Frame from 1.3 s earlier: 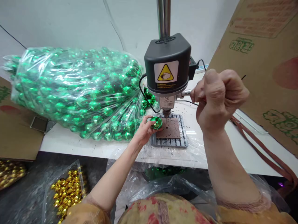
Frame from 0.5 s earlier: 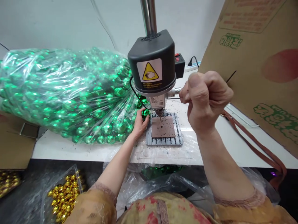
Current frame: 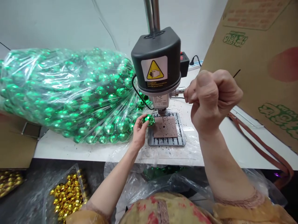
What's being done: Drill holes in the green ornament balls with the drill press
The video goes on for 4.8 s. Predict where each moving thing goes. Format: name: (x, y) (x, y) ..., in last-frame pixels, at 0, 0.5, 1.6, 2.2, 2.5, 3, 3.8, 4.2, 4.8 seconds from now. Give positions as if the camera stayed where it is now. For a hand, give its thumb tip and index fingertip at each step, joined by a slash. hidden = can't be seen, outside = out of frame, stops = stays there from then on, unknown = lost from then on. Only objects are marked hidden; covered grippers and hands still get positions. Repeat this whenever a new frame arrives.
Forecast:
green ornament ball: (149, 120) (159, 121) (165, 124) (165, 124) (165, 124) (165, 124) (160, 133) hidden hidden
left hand: (148, 119)/(146, 115) (160, 123)/(157, 115) (168, 129)/(162, 119) (168, 129)/(162, 119) (168, 128)/(162, 119) (168, 129)/(162, 119) (165, 139)/(161, 129) (163, 183)/(172, 179) (145, 106)/(144, 102)
right hand: (200, 74)/(204, 102) (200, 76)/(205, 99) (193, 44)/(205, 81) (196, 87)/(205, 111) (193, 93)/(203, 115) (191, 104)/(203, 121) (196, 49)/(206, 80) (198, 50)/(206, 85) (199, 58)/(203, 91)

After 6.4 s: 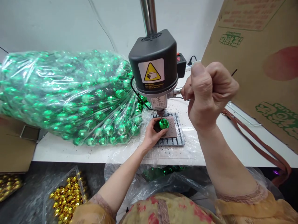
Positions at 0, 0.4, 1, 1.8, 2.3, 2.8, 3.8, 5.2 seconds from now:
green ornament ball: (164, 124) (164, 125) (164, 125) (174, 180) hidden hidden hidden hidden
left hand: (168, 128)/(162, 119) (168, 129)/(162, 119) (168, 128)/(162, 119) (174, 190)/(176, 183) (142, 121)/(147, 119) (143, 110)/(143, 106) (163, 125)/(157, 116) (168, 129)/(161, 119)
right hand: (194, 68)/(201, 96) (194, 87)/(199, 111) (190, 101)/(199, 120) (192, 52)/(203, 85) (194, 57)/(199, 87) (194, 58)/(198, 90) (194, 62)/(198, 93) (193, 65)/(202, 95)

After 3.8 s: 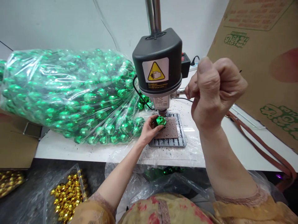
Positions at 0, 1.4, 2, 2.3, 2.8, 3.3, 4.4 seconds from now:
green ornament ball: (161, 121) (165, 124) (165, 125) (165, 125) (165, 125) (165, 125) hidden
left hand: (164, 125)/(159, 116) (170, 129)/(163, 119) (169, 129)/(162, 119) (169, 130)/(163, 120) (169, 130)/(162, 120) (169, 129)/(162, 119) (145, 105)/(145, 105)
right hand: (201, 61)/(203, 93) (200, 64)/(207, 95) (199, 87)/(205, 113) (197, 93)/(206, 116) (193, 103)/(202, 121) (196, 91)/(201, 115) (202, 62)/(204, 93)

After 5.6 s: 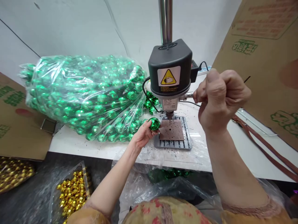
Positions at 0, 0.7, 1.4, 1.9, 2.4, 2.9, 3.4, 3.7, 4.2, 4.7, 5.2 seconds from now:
green ornament ball: (155, 124) (158, 128) (167, 123) (171, 126) (171, 126) (171, 126) (171, 126) (177, 161) hidden hidden hidden
left hand: (153, 119)/(155, 120) (162, 126)/(156, 122) (171, 125)/(166, 118) (174, 131)/(170, 121) (174, 131)/(169, 121) (174, 131)/(169, 121) (174, 130)/(168, 121) (181, 169)/(177, 155) (150, 129)/(156, 126) (158, 110)/(157, 105) (149, 117)/(147, 116)
right hand: (208, 73)/(211, 99) (210, 76)/(212, 101) (209, 77)/(208, 102) (209, 78)/(207, 101) (205, 93)/(211, 114) (202, 102)/(210, 120) (207, 82)/(211, 110) (205, 60)/(215, 88) (210, 64)/(210, 92) (209, 67)/(211, 96) (209, 68)/(211, 94)

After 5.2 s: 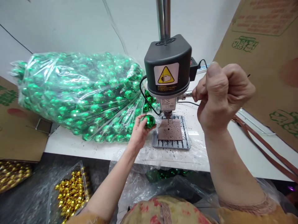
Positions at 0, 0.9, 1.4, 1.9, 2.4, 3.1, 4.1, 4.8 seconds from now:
green ornament ball: (149, 122) (168, 123) (169, 125) (169, 126) (169, 126) (169, 126) hidden hidden
left hand: (147, 117)/(145, 115) (171, 127)/(166, 118) (173, 130)/(167, 121) (173, 130)/(167, 121) (174, 130)/(167, 121) (174, 130)/(167, 121) (147, 115)/(152, 114) (143, 108)/(141, 101)
right hand: (210, 66)/(211, 93) (210, 67)/(207, 94) (208, 68)/(212, 96) (206, 91)/(212, 115) (202, 99)/(210, 119) (200, 106)/(208, 125) (209, 43)/(214, 79) (210, 51)/(214, 84)

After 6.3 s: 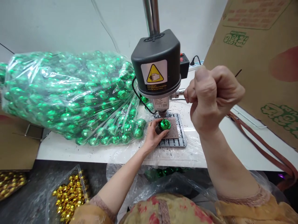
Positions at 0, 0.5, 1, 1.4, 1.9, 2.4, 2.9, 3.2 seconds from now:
left hand: (167, 129)/(163, 120) (168, 129)/(162, 120) (168, 129)/(162, 120) (168, 129)/(163, 120) (167, 129)/(162, 119) (167, 189)/(175, 185) (142, 115)/(146, 113) (141, 118)/(142, 116)
right hand: (197, 69)/(204, 99) (194, 92)/(205, 115) (193, 101)/(204, 121) (191, 108)/(201, 124) (197, 89)/(203, 114) (198, 61)/(204, 93) (198, 66)/(202, 98) (198, 69)/(202, 96)

